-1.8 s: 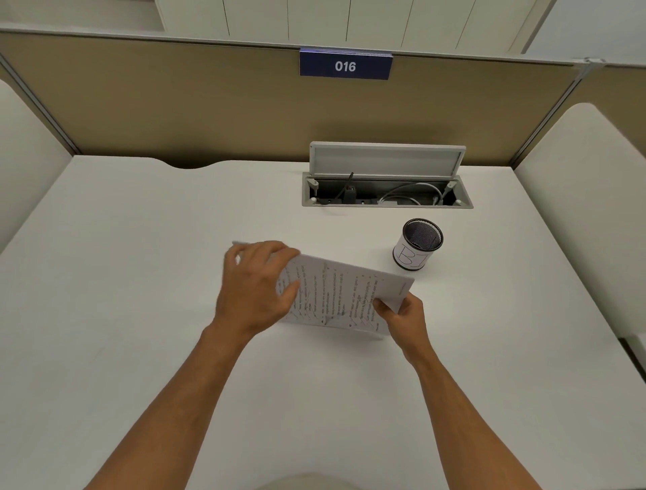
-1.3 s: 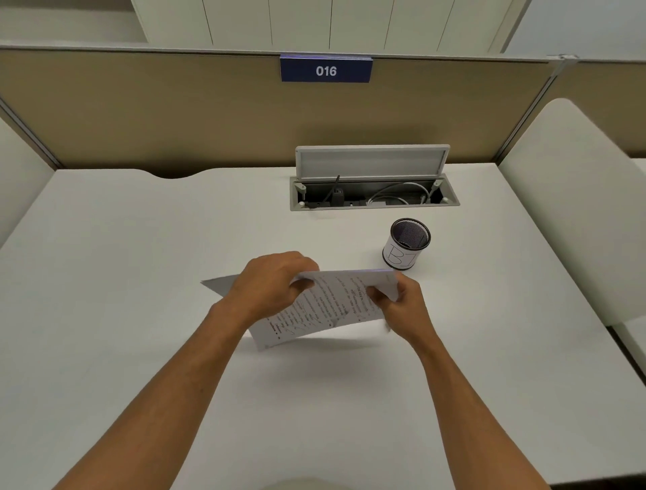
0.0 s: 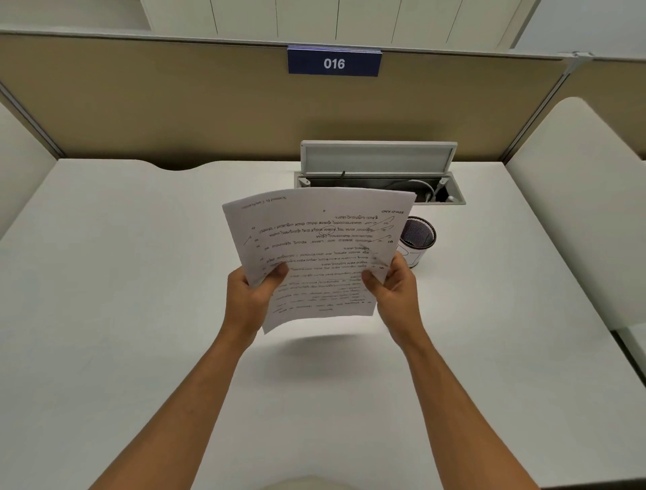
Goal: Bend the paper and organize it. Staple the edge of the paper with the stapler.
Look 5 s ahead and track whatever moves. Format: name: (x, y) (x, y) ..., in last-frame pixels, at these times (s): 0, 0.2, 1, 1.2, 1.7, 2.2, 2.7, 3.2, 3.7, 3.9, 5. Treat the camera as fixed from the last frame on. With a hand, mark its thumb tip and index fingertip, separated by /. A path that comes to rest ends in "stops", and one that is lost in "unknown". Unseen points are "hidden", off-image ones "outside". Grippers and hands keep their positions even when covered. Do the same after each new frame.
stack of printed white paper: (319, 258) (316, 283) (320, 287) (317, 295) (316, 276) (317, 290) (308, 306) stops
small silver stapler: hidden hidden (393, 308) (393, 308) (393, 308) (393, 308) (393, 308) (387, 303) (385, 303) (378, 313) (358, 371)
left hand: (283, 264)/(286, 252) (283, 287)/(284, 270) (290, 307)/(281, 288) (290, 313)/(286, 297) (282, 299)/(278, 285) (243, 319)/(264, 322) (306, 337)/(294, 318) (299, 340)/(288, 323) stops
right hand: (361, 273)/(366, 251) (354, 291)/(356, 269) (353, 309)/(351, 291) (353, 318)/(348, 301) (348, 322)/(345, 304) (336, 336)/(336, 320) (323, 345)/(323, 328) (385, 316)/(382, 314) (384, 312)/(392, 307) (377, 313)/(380, 298) (355, 357)/(358, 379)

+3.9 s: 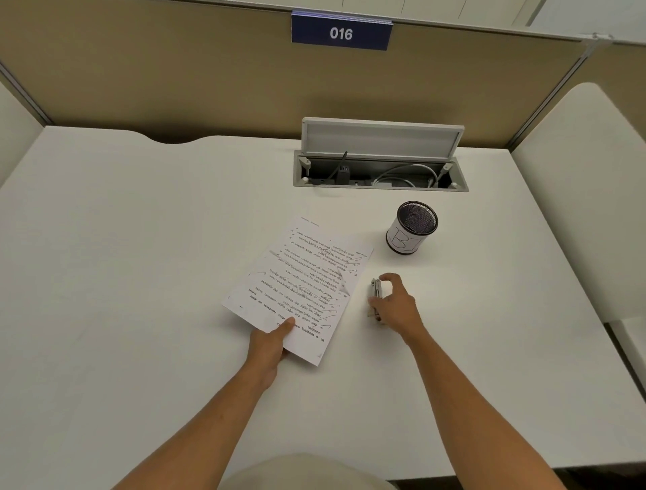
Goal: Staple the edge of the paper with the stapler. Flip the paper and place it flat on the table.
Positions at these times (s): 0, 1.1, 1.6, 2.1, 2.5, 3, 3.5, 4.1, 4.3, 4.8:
stack of printed white paper: (301, 287) (302, 288) (302, 288) (302, 289) (303, 288) (302, 289) (301, 290) (295, 275) (298, 259) (304, 236)
small silver stapler: (376, 298) (354, 355) (338, 368) (331, 371) (331, 370) (331, 373) (377, 329) (382, 332) stops
left hand: (294, 322)/(284, 307) (294, 322)/(285, 309) (294, 323)/(286, 310) (295, 322)/(286, 309) (295, 321)/(286, 308) (294, 322)/(287, 310) (291, 321)/(283, 308) (283, 284)/(281, 266) (286, 269)/(294, 251) (276, 233)/(283, 226)
right hand: (374, 298)/(378, 283) (351, 341)/(353, 362) (333, 355)/(334, 371) (327, 359)/(326, 372) (325, 359)/(325, 372) (327, 361)/(329, 375) (374, 327)/(381, 325) (356, 291)/(371, 258) (339, 258)/(351, 209) (360, 224)/(355, 218)

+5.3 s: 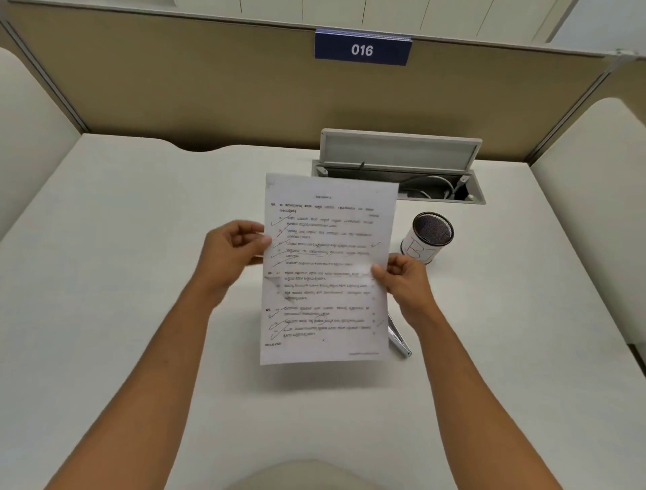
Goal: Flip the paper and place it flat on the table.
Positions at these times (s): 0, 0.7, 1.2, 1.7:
stack of printed white paper: (326, 270) (315, 315) (313, 319) (315, 320)
left hand: (269, 241)/(265, 231) (270, 289)/(267, 282) (269, 291)/(265, 285) (293, 308)/(272, 281)
right hand: (370, 269)/(372, 263) (356, 303)/(359, 298) (354, 307)/(364, 292) (345, 303)/(366, 276)

